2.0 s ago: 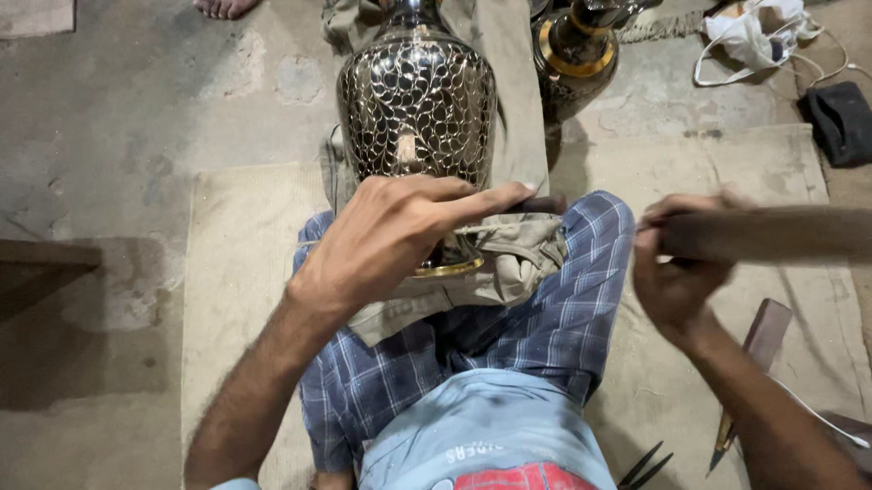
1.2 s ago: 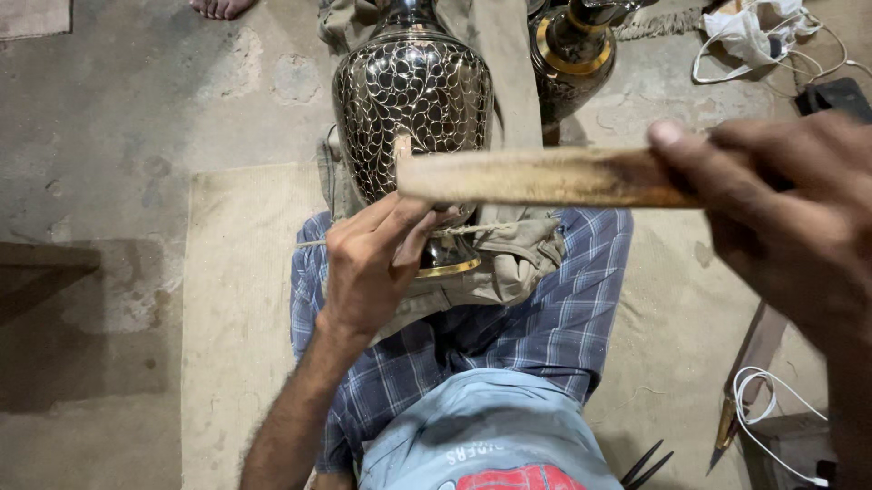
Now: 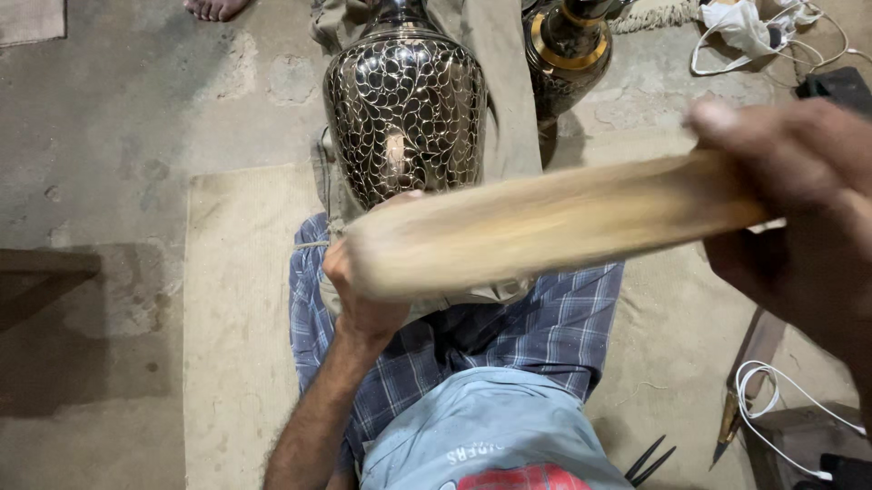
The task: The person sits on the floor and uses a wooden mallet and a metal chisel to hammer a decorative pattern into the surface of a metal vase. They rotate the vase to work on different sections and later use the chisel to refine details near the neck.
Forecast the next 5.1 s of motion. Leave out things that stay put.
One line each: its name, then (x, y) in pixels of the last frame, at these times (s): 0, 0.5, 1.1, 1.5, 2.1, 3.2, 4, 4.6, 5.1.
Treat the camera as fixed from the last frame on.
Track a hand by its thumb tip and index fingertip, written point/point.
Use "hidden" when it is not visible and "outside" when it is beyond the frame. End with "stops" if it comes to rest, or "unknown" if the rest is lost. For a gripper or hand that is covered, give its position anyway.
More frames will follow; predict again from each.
wooden mallet stick: (559, 225) (656, 138) (611, 195) (659, 237) (646, 249) (662, 122) (481, 109) (508, 92) (682, 124)
metal chisel: (444, 189) (460, 186) (516, 187) (511, 166) (529, 212) (461, 144) (427, 168) (454, 153) (505, 169)
left hand: (434, 248)/(409, 223) (443, 210)/(448, 173) (451, 206)/(511, 168) (464, 184)/(504, 149) (475, 192)/(536, 190) (440, 170)/(458, 123) (440, 188)/(417, 139) (442, 189)/(441, 132) (441, 192)/(482, 162)
right hand: (695, 199)/(669, 125) (674, 189)/(695, 120) (627, 256)/(650, 207) (561, 276)/(575, 276) (569, 281)/(592, 277) (611, 237)/(657, 201) (649, 160)/(606, 57) (654, 163)/(656, 70) (639, 228)/(671, 183)

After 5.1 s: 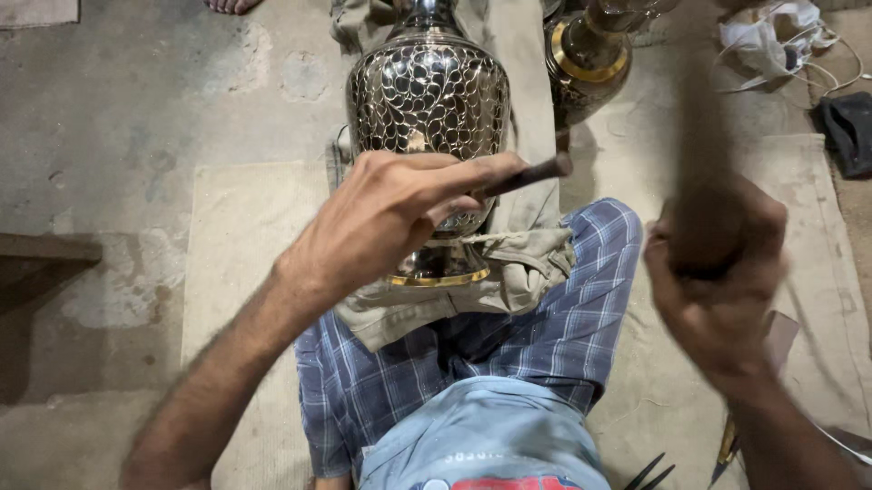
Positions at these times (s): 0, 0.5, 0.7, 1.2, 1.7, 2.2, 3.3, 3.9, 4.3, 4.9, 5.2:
wooden mallet stick: (703, 143) (754, 288) (641, 194) (661, 221) (661, 239) (667, 194) (691, 135) (603, 165) (748, 268) (624, 227) (698, 254)
metal chisel: (520, 178) (539, 221) (541, 196) (549, 222) (552, 223) (538, 191) (510, 166) (525, 186) (543, 217) (546, 220) (545, 229)
left hand: (454, 199)/(498, 171) (473, 210)/(523, 199) (483, 195)/(543, 176) (498, 198)/(543, 198) (502, 194)/(563, 188) (474, 187)/(524, 173) (478, 203)/(506, 149) (478, 206)/(521, 169) (484, 198)/(537, 196) (494, 202)/(555, 189) (510, 212)/(552, 205)
right hand: (652, 245)/(689, 202) (607, 273)/(664, 248) (597, 281)/(640, 244) (571, 306)/(606, 284) (577, 298)/(607, 289) (614, 269)/(654, 253) (671, 214)/(726, 147) (642, 245)/(672, 209) (609, 273)/(655, 248) (585, 286)/(617, 262) (592, 292)/(644, 270)

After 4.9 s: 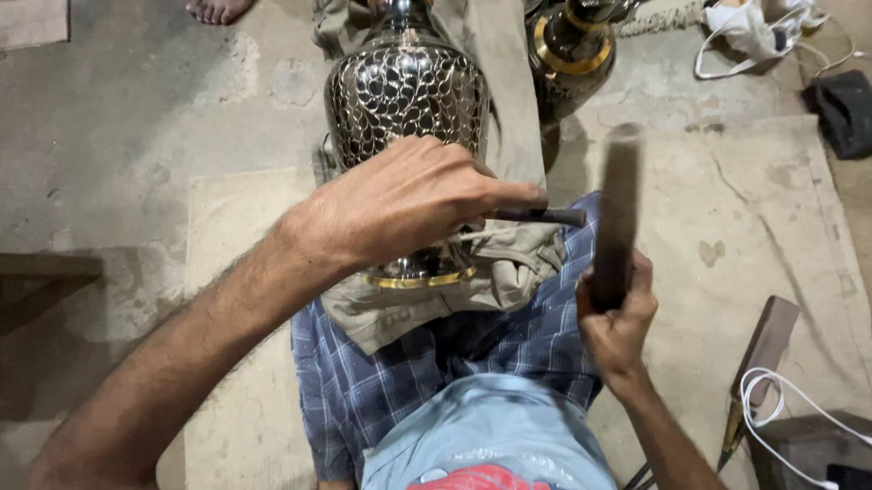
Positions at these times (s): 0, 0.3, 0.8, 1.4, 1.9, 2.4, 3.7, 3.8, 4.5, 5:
wooden mallet stick: (617, 218) (692, 241) (635, 226) (615, 251) (642, 199) (700, 152) (740, 226) (700, 250) (665, 201) (629, 99)
metal chisel: (534, 215) (534, 224) (529, 207) (537, 214) (509, 150) (511, 159) (538, 207) (537, 210) (527, 169) (441, 138)
left hand: (482, 200)/(542, 184) (498, 209)/(540, 200) (482, 183)/(544, 173) (481, 197)/(533, 192) (463, 187)/(502, 128) (469, 198)/(502, 141) (488, 186)/(543, 181) (490, 185)/(548, 182) (453, 169)/(508, 149) (444, 177)/(433, 111)
right hand: (581, 279)/(612, 254) (588, 285)/(639, 260) (590, 296)/(616, 266) (595, 297)/(614, 276) (599, 291)/(640, 243) (659, 231)/(702, 185) (611, 263)/(657, 243) (607, 263)/(658, 246) (634, 228)/(677, 189) (648, 189)/(680, 128)

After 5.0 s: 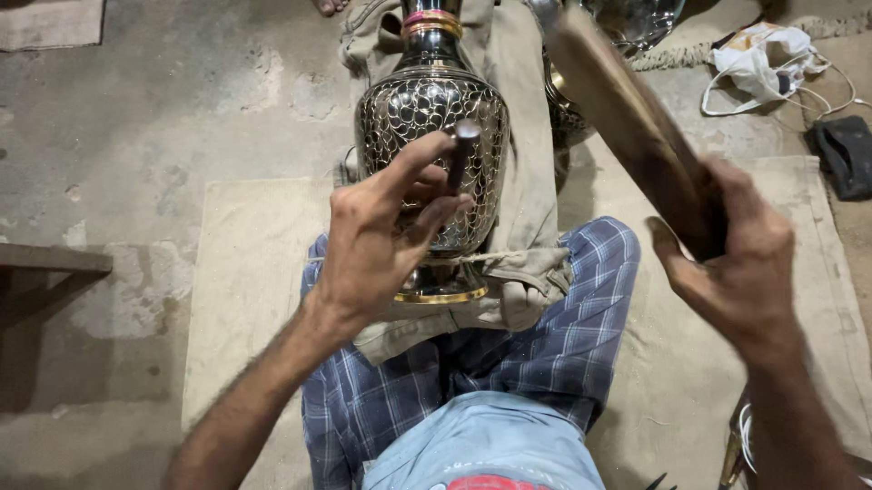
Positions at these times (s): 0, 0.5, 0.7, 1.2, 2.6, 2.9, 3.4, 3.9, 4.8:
wooden mallet stick: (640, 133) (534, 106) (540, 125) (630, 116) (696, 236) (743, 284) (669, 253) (631, 181) (701, 173)
metal chisel: (459, 161) (439, 172) (454, 177) (506, 153) (550, 217) (556, 232) (551, 199) (518, 168) (521, 159)
left hand: (460, 197)/(454, 135) (454, 207)/(432, 148) (459, 206)/(450, 155) (473, 198)/(494, 150) (503, 206)/(538, 198) (505, 200)/(577, 198) (488, 184)/(541, 178) (480, 200)/(513, 148) (476, 202)/(511, 143)
right hand: (655, 220)/(689, 164) (704, 136)/(668, 58) (703, 145)/(665, 67) (682, 199)/(714, 114) (608, 274)/(652, 253) (610, 283)/(643, 273) (627, 261)/(660, 245) (658, 256)/(680, 202) (685, 217)/(708, 179)

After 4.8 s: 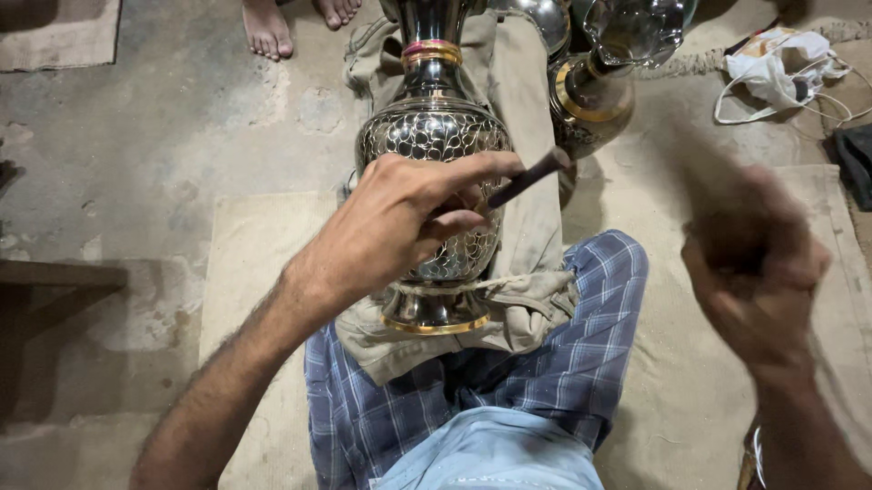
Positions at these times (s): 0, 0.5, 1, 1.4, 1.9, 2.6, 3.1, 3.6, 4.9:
wooden mallet stick: (711, 191) (687, 231) (760, 272) (769, 223) (646, 252) (578, 352) (580, 346) (678, 269) (509, 204)
metal chisel: (525, 181) (544, 208) (551, 226) (538, 197) (296, 175) (324, 275) (288, 238) (358, 199) (444, 237)
left hand: (479, 223)/(514, 165) (497, 238)/(545, 196) (502, 209)/(551, 198) (477, 200)/(534, 175) (338, 210)/(302, 166) (346, 262)/(340, 241) (305, 215)/(303, 212) (384, 222)/(347, 177) (446, 249)/(440, 217)
right hand: (695, 235)/(718, 198) (649, 280)/(693, 241) (651, 279)/(701, 250) (666, 262)/(702, 236) (630, 302)/(646, 253) (567, 364)/(578, 313) (571, 362)/(583, 312) (677, 297)/(685, 265) (644, 225)/(602, 183)

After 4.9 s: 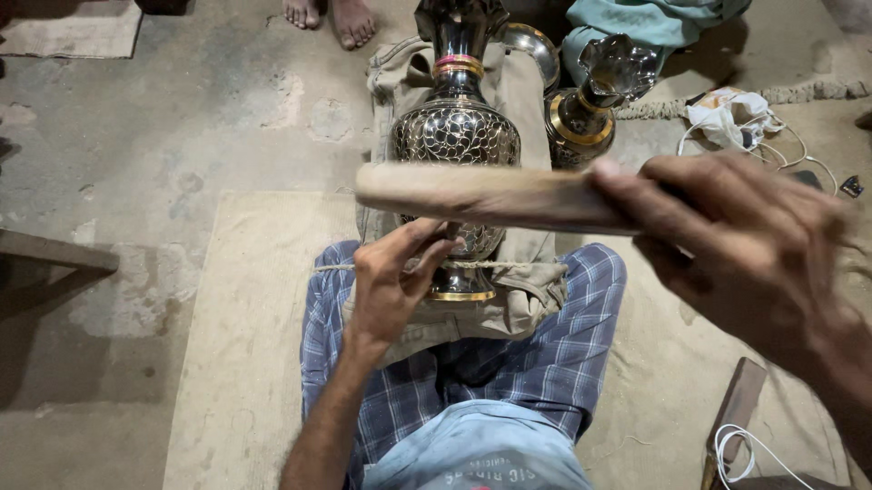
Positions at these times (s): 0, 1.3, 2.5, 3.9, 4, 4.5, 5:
wooden mallet stick: (518, 197) (569, 228) (556, 198) (562, 361) (559, 367) (598, 393) (598, 393)
metal chisel: (448, 234) (469, 246) (452, 232) (303, 279) (311, 268) (321, 203) (333, 279)
thin rope: (466, 264) (466, 264) (466, 264) (466, 264) (466, 264) (459, 263) (436, 287)
left hand: (449, 245)/(446, 215) (459, 252)/(472, 232) (452, 252)/(449, 219) (334, 261)/(325, 238) (333, 251)/(325, 233) (344, 181)/(326, 181) (350, 272)/(360, 262)
right hand: (629, 221)/(600, 178) (648, 253)/(646, 221) (688, 225)/(647, 176) (543, 386)/(562, 349) (547, 364)/(559, 331) (487, 283)/(480, 251) (499, 370)/(487, 349)

